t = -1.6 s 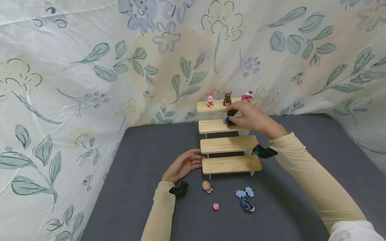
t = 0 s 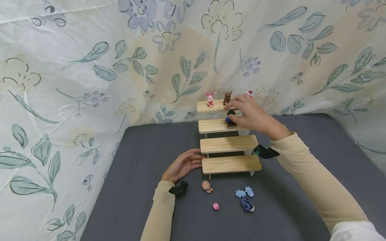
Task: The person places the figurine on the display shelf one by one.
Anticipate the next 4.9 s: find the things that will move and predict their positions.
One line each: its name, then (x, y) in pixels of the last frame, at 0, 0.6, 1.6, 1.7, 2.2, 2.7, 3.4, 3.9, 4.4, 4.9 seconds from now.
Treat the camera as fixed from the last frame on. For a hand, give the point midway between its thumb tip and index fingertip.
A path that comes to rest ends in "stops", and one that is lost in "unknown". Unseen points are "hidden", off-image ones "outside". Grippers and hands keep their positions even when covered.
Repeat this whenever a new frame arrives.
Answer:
right hand: (228, 113) (222, 124) (212, 158) (211, 161) (210, 176) (210, 187) (210, 202) (211, 209) stops

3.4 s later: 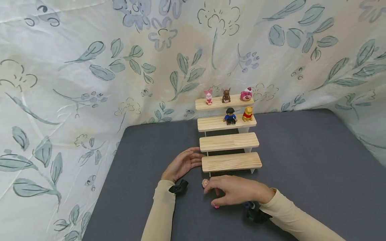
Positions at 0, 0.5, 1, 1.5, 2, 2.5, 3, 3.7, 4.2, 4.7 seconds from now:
tiny pink figurine: (217, 206) (217, 206) (217, 206) (216, 205) (216, 202) (216, 197) (216, 185) (218, 166) (217, 160) (216, 156)
right hand: (210, 201) (211, 208) (212, 211) (213, 209) (214, 207) (213, 201) (214, 188) (216, 169) (216, 162) (216, 157)

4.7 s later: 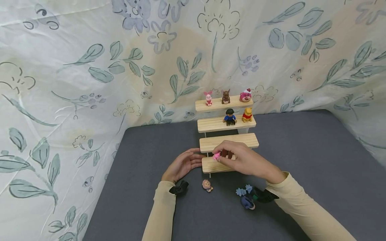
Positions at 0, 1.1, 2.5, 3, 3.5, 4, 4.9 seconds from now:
tiny pink figurine: (217, 157) (212, 125) stops
right hand: (216, 158) (211, 127) stops

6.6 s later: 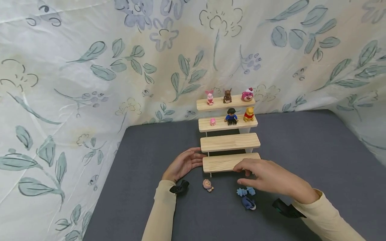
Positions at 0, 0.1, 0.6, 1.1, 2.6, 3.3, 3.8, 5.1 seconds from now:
dark blue-purple figurine: (249, 203) (249, 203) (249, 203) (249, 203) (246, 203) (241, 200) (240, 195) (241, 179)
right hand: (237, 178) (238, 180) (238, 187) (240, 199) (240, 208) (236, 206) (235, 200) (237, 183)

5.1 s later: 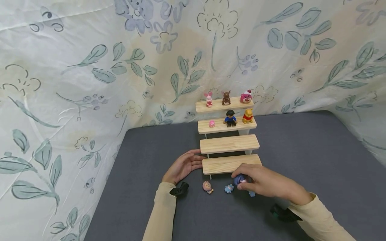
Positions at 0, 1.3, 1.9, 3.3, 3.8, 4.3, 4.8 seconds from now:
dark blue-purple figurine: (240, 180) (242, 149) (241, 144) (230, 141) stops
right hand: (236, 184) (239, 149) (238, 145) (228, 143) stops

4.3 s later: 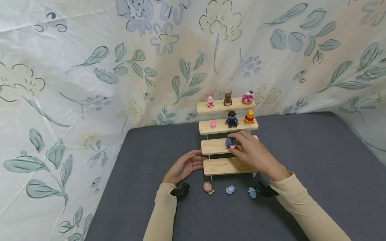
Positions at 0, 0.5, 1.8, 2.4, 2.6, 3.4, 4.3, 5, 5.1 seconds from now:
right hand: (230, 144) (230, 144) (238, 157) (232, 176) (228, 183) (227, 193) (230, 195) (231, 199) (231, 199)

